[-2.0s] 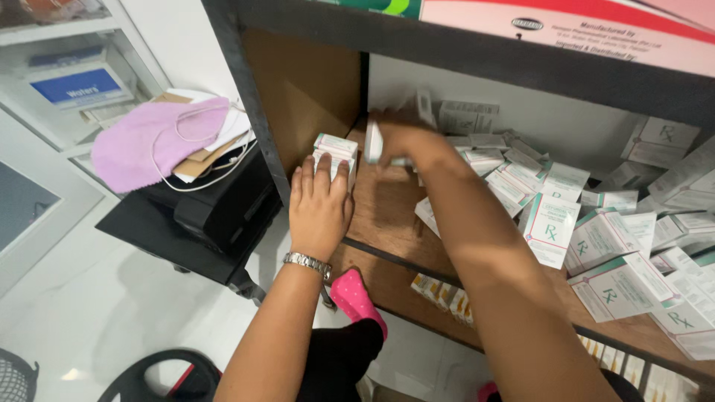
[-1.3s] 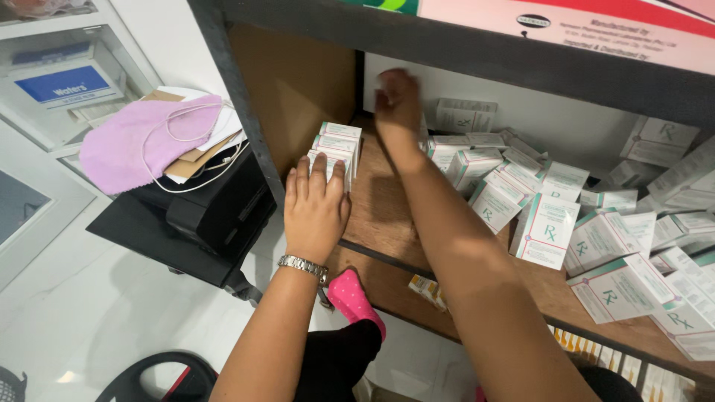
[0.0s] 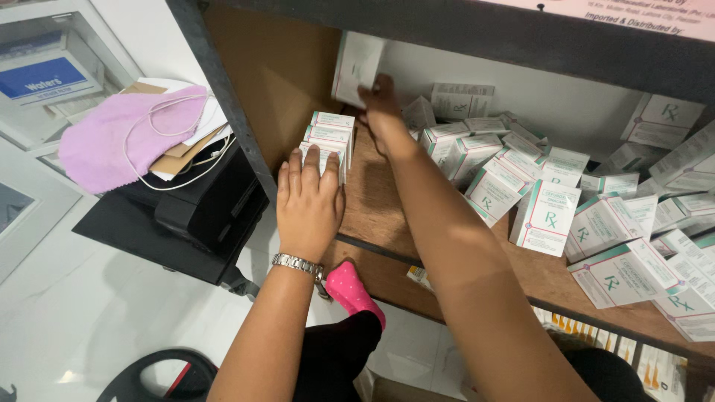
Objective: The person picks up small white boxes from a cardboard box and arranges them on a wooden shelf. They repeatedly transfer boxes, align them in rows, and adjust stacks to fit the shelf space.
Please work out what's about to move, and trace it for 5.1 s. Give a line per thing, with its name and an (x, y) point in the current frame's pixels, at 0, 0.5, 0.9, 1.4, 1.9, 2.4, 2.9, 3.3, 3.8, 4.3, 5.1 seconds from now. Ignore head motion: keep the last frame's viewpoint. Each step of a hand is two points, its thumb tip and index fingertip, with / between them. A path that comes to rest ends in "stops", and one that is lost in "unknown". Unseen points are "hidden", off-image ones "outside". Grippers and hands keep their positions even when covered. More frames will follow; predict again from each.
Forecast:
white Rx medicine box: (357, 69) (337, 108) (335, 106) (338, 107) (338, 107) (338, 107) (338, 107) (338, 107) (338, 107) (338, 107) hidden
white Rx medicine box: (442, 143) (442, 143) (442, 143) (435, 149) (347, 88) (345, 96) (345, 96) (345, 96) (345, 96) (345, 96) hidden
white Rx medicine box: (418, 115) (418, 115) (418, 115) (418, 115) (418, 115) (409, 125) (361, 93) (355, 87) (355, 87) (355, 87) hidden
white Rx medicine box: (463, 102) (463, 102) (463, 102) (463, 102) (463, 102) (463, 102) (463, 102) (463, 102) (412, 86) (354, 74) (357, 81)
left hand: (339, 183)/(332, 154) (338, 186)/(332, 155) (342, 192)/(349, 164) (355, 215)/(354, 184) (356, 216)/(350, 182) (354, 215)/(354, 178) (353, 217)/(352, 181) (353, 217)/(352, 183) (353, 218)/(355, 186) (353, 220)/(344, 181) (390, 257)/(389, 246)
right hand: (361, 92)/(370, 81) (364, 109)/(353, 111) (362, 108)/(352, 101) (439, 141)/(424, 119) (351, 87)/(348, 78) (403, 131)/(412, 103) (369, 99)/(368, 88) (416, 93)/(414, 73) (413, 86)/(426, 62) (371, 73)/(373, 72) (418, 202)/(408, 171)

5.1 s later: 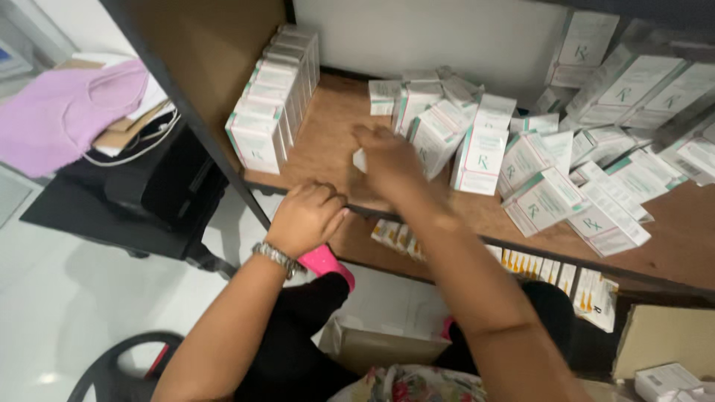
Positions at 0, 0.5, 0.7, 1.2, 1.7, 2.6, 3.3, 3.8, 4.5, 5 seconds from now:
white Rx medicine box: (363, 161) (338, 177) (324, 180) (329, 168) (265, 165) (245, 148) stops
white Rx medicine box: (438, 136) (438, 136) (438, 136) (438, 136) (438, 136) (424, 138) (290, 170) (292, 159) stops
white Rx medicine box: hidden hidden hidden hidden hidden hidden (441, 138) (437, 135) (294, 140) (303, 131)
left hand: (342, 211)/(341, 202) (341, 213)/(327, 160) (333, 196)/(315, 159) (330, 189)/(313, 168) (291, 190)/(261, 181) (284, 186)/(263, 184) (287, 193)/(264, 177) (321, 191)/(313, 155) (317, 191)/(309, 155) (325, 188)/(305, 140)
right hand: (367, 158)/(355, 128) (361, 205)/(330, 171) (335, 187)/(318, 160) (333, 157)/(349, 131) (273, 173)/(271, 136) (390, 152)/(410, 118) (298, 166)/(300, 152) (437, 131)/(459, 99) (312, 131)/(303, 121) (406, 116)/(400, 94)

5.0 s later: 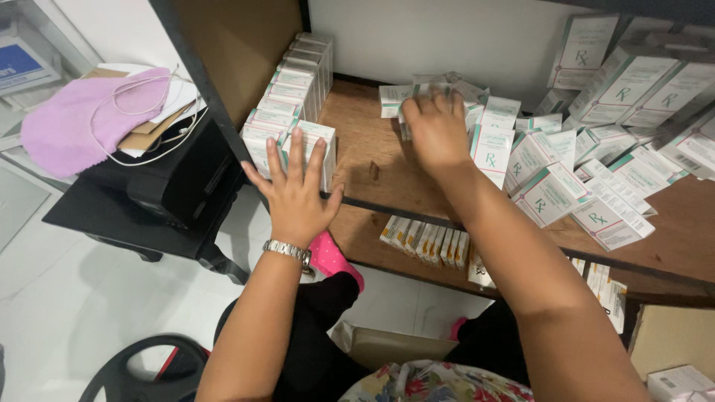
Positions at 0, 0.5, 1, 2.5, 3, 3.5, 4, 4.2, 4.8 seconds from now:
white Rx medicine box: (416, 115) (318, 126) (325, 118) (325, 118) (325, 118) (325, 118) hidden hidden hidden
white Rx medicine box: (430, 84) (430, 84) (427, 103) (330, 102) (330, 102) (330, 102) (330, 102) (330, 102) hidden
white Rx medicine box: (393, 100) (393, 100) (393, 100) (371, 130) (382, 119) (335, 89) (335, 87) (335, 87) hidden
white Rx medicine box: (461, 121) (461, 121) (461, 121) (461, 121) (461, 121) (461, 121) (454, 112) (388, 69) (340, 78)
right hand: (417, 120)/(411, 99) (319, 119)/(315, 111) (437, 90)/(429, 65) (371, 108)/(378, 89) (371, 118)/(385, 83) (357, 87)/(348, 83) (466, 107)/(466, 87) (398, 68)/(402, 39) (414, 130)/(418, 92)

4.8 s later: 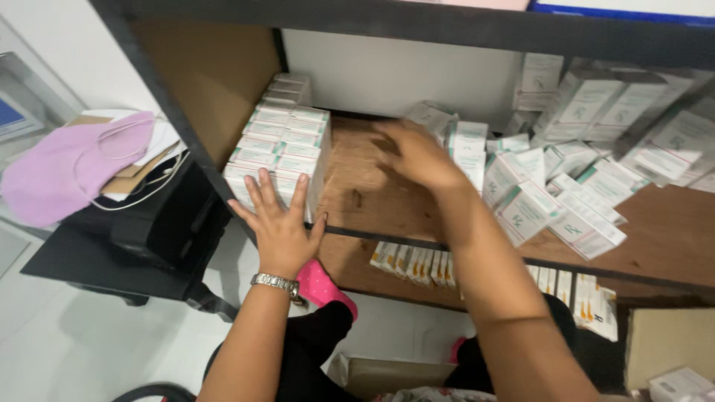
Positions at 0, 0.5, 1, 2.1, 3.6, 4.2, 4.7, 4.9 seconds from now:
white Rx medicine box: (469, 168) (443, 181) (306, 100) (311, 105) hidden hidden hidden hidden
white Rx medicine box: (469, 136) (469, 136) (469, 136) (337, 89) (319, 94) (319, 94) hidden hidden
white Rx medicine box: (429, 118) (429, 118) (429, 118) (429, 118) (318, 76) (325, 82) hidden hidden
white Rx medicine box: hidden hidden hidden (443, 136) (443, 136) (439, 138) (377, 201) (374, 203)
left hand: (323, 216)/(307, 176) (323, 219)/(308, 180) (321, 219)/(309, 187) (318, 219)/(305, 185) (317, 221)/(308, 184) (320, 221)/(293, 186) stops
right hand: (383, 157)/(383, 121) (442, 168)/(437, 137) (319, 106)/(316, 93) (348, 90)/(344, 68) (328, 76)/(325, 68) (423, 162)/(436, 130) (377, 205)/(392, 173) (371, 212)/(388, 184)

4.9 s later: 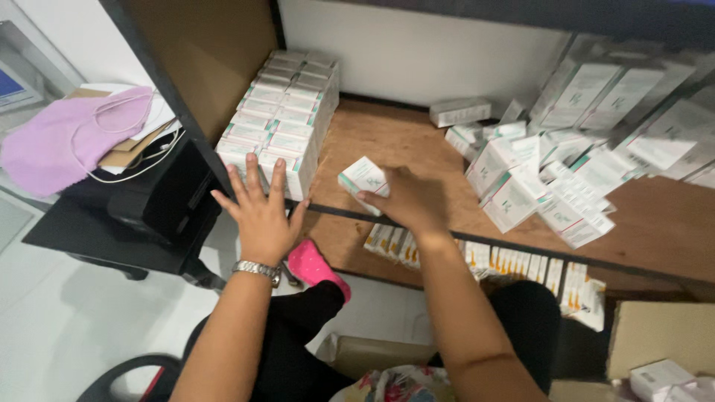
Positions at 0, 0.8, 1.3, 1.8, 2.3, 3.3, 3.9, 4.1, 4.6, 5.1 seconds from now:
white Rx medicine box: (365, 183) (365, 171) (324, 180) stops
white Rx medicine box: (513, 199) (513, 199) (513, 199) (489, 208) (325, 150) (325, 150) (325, 150) (325, 150) hidden hidden
white Rx medicine box: (460, 112) (460, 112) (460, 112) (460, 112) (460, 112) (460, 112) (340, 118) (335, 121) stops
white Rx medicine box: (464, 140) (464, 140) (464, 140) (464, 140) (464, 140) (464, 140) (464, 140) (464, 140) (462, 130) (367, 98)
left hand: (306, 200)/(282, 157) (289, 213)/(285, 161) (321, 218)/(323, 179) (345, 210)/(331, 165) stops
right hand: (364, 192)/(383, 166) (366, 186)/(378, 155) (343, 206)/(367, 158) (474, 215)/(506, 202) (372, 177)/(374, 144) (382, 122)/(386, 96) (357, 116)/(354, 102) (364, 127)/(357, 114) (460, 132)/(476, 112) (375, 113)/(383, 95)

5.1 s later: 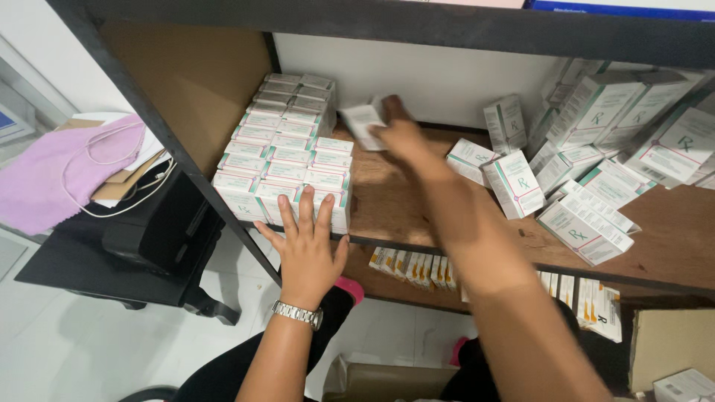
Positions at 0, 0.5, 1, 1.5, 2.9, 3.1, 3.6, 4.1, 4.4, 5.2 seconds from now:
white Rx medicine box: (364, 123) (336, 136) (336, 136) (336, 136) hidden hidden hidden hidden hidden hidden
white Rx medicine box: (471, 161) (471, 161) (404, 133) (341, 124) (341, 124) hidden hidden hidden hidden hidden
white Rx medicine box: (505, 123) (505, 123) (505, 123) (505, 123) (346, 112) (345, 112) (345, 112) hidden hidden hidden
white Rx medicine box: (515, 184) (515, 184) (515, 184) (515, 184) (515, 184) (515, 184) (451, 138) (350, 97) (353, 102) (353, 102)
white Rx medicine box: (584, 231) (584, 231) (584, 231) (584, 231) (584, 231) (584, 231) (584, 231) (584, 231) (584, 231) (461, 139)
right hand: (373, 136)/(379, 117) (418, 157)/(427, 127) (389, 132)/(417, 102) (415, 102)/(432, 86) (361, 123)/(362, 113) (434, 169)/(434, 144) (443, 145)/(446, 120) (368, 89)/(370, 91) (460, 192)/(469, 161) (474, 155)/(492, 129)

